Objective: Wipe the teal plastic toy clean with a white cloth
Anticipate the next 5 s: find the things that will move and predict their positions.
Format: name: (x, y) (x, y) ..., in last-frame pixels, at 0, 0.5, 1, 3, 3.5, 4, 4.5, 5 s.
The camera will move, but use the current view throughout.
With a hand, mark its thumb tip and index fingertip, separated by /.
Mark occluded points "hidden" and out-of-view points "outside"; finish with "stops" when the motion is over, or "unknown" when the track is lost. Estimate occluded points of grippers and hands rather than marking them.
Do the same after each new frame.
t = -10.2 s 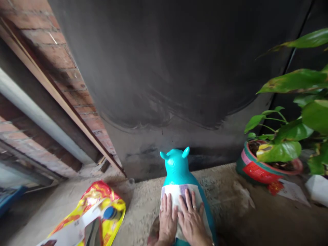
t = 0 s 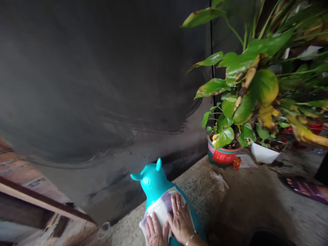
white cloth with purple patches: (162, 211) (177, 215) (212, 223) hidden outside outside outside outside

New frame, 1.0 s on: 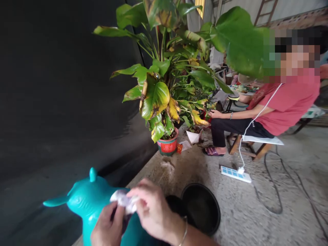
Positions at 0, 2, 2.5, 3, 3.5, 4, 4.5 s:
white cloth with purple patches: (125, 201) hidden (204, 203) (198, 199) (200, 194) (201, 199) (201, 196)
right hand: (136, 208)/(133, 202) (202, 214)/(200, 213) (209, 207)/(206, 208) (198, 204)/(196, 208) (203, 187)/(202, 190) (201, 187)/(200, 186) (200, 185)/(199, 183)

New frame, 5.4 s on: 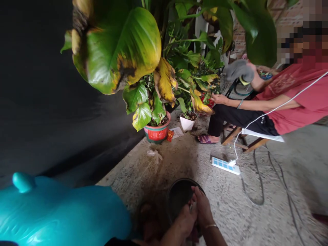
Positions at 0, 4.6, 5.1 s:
white cloth with purple patches: (193, 206) (181, 186) (120, 191)
left hand: (201, 204)/(199, 211) (186, 192)/(189, 195) (98, 214)/(118, 211)
right hand: (195, 186)/(192, 188) (185, 195)/(184, 186) (137, 172)/(138, 167)

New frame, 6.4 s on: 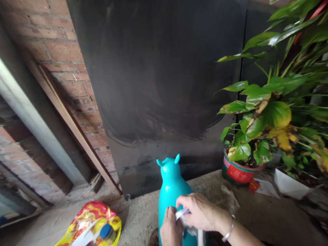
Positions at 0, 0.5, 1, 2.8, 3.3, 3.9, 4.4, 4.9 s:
white cloth with purple patches: (188, 222) (189, 232) (178, 179) hidden (176, 195) (179, 209) (172, 196) (176, 215)
left hand: (173, 221)/(176, 211) (165, 232)/(170, 232) (156, 188)/(159, 189) unknown
right hand: (188, 215)/(178, 209) (214, 224)/(209, 223) (200, 170)/(196, 173) unknown

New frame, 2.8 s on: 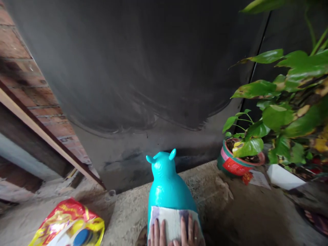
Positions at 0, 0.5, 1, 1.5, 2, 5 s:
white cloth with purple patches: hidden (168, 195) (170, 210) (163, 196) (168, 218) (172, 203)

